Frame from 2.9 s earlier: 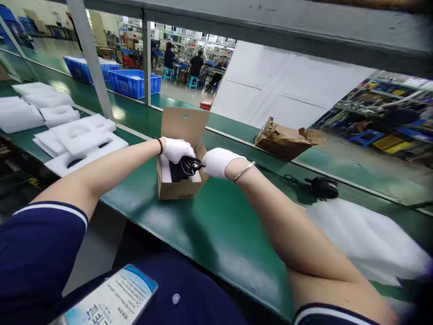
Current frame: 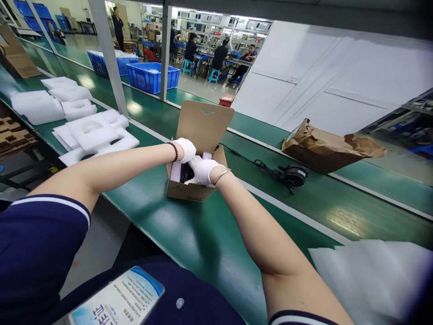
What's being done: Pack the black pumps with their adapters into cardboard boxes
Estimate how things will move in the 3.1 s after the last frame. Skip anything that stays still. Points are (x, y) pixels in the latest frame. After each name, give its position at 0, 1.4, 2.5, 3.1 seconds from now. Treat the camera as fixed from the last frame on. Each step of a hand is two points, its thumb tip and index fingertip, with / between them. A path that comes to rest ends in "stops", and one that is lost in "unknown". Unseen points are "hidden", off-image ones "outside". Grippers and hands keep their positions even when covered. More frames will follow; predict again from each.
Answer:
brown cardboard box: (191, 182) (193, 177) (193, 173) (192, 172)
left hand: (184, 158)/(186, 158) (182, 173)/(174, 160) (183, 187)/(179, 181) (188, 192)/(176, 181)
right hand: (186, 185)/(186, 159) (214, 182)/(210, 168) (196, 185)/(197, 187) (191, 188)/(190, 178)

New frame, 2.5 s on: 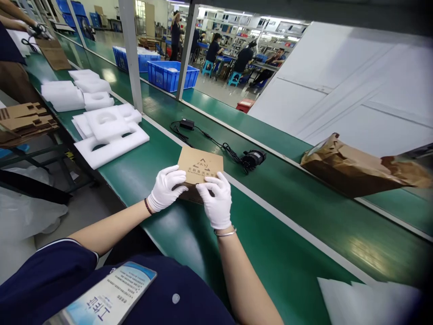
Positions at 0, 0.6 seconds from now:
right hand: (200, 187)/(201, 188) (195, 189)/(195, 179)

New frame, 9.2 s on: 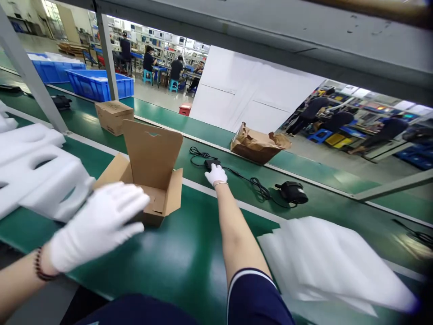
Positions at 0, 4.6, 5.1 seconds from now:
black pump: (292, 192) (108, 256) (108, 252)
black power adapter with cord: (212, 164) (193, 264) (193, 264)
white foam end cap: hidden (36, 200) (36, 229)
left hand: (143, 217)/(151, 206) (115, 283)/(111, 259) (33, 219)/(47, 207)
right hand: (207, 173)/(211, 166) (96, 269)/(102, 269) (102, 257)/(96, 267)

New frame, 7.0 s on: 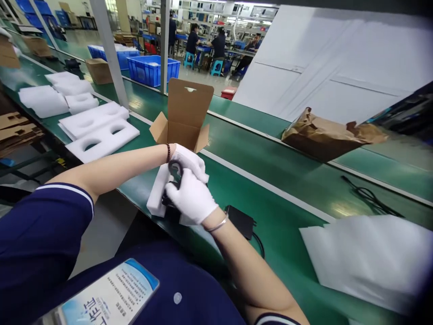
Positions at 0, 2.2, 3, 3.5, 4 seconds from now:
black pump: (173, 188) (178, 195) (180, 167) (182, 147) (181, 131)
black power adapter with cord: (240, 222) (240, 222) (240, 222) (206, 210) (191, 180)
white foam end cap: (159, 190) (158, 178) (160, 155) (162, 136) (166, 126)
white foam end cap: (194, 191) (192, 197) (199, 170) (204, 147) (194, 128)
left hand: (210, 179)/(202, 181) (201, 201)/(195, 199) (151, 179)/(152, 174) unknown
right hand: (168, 188)/(175, 178) (201, 181)/(199, 183) unknown

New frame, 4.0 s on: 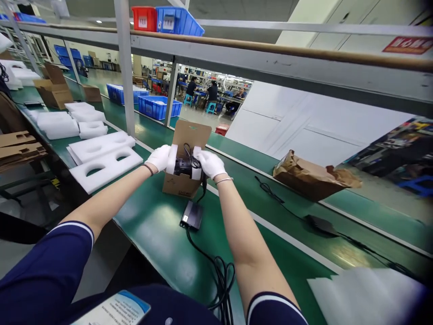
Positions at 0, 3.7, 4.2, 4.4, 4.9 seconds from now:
black pump: (185, 165) (187, 175) stops
white foam end cap: (172, 159) (175, 181) (175, 181) (175, 181) hidden
right hand: (200, 155)/(198, 156) (185, 187)/(188, 178) (188, 185)/(191, 179) (177, 184)/(182, 177) (195, 179)/(192, 174)

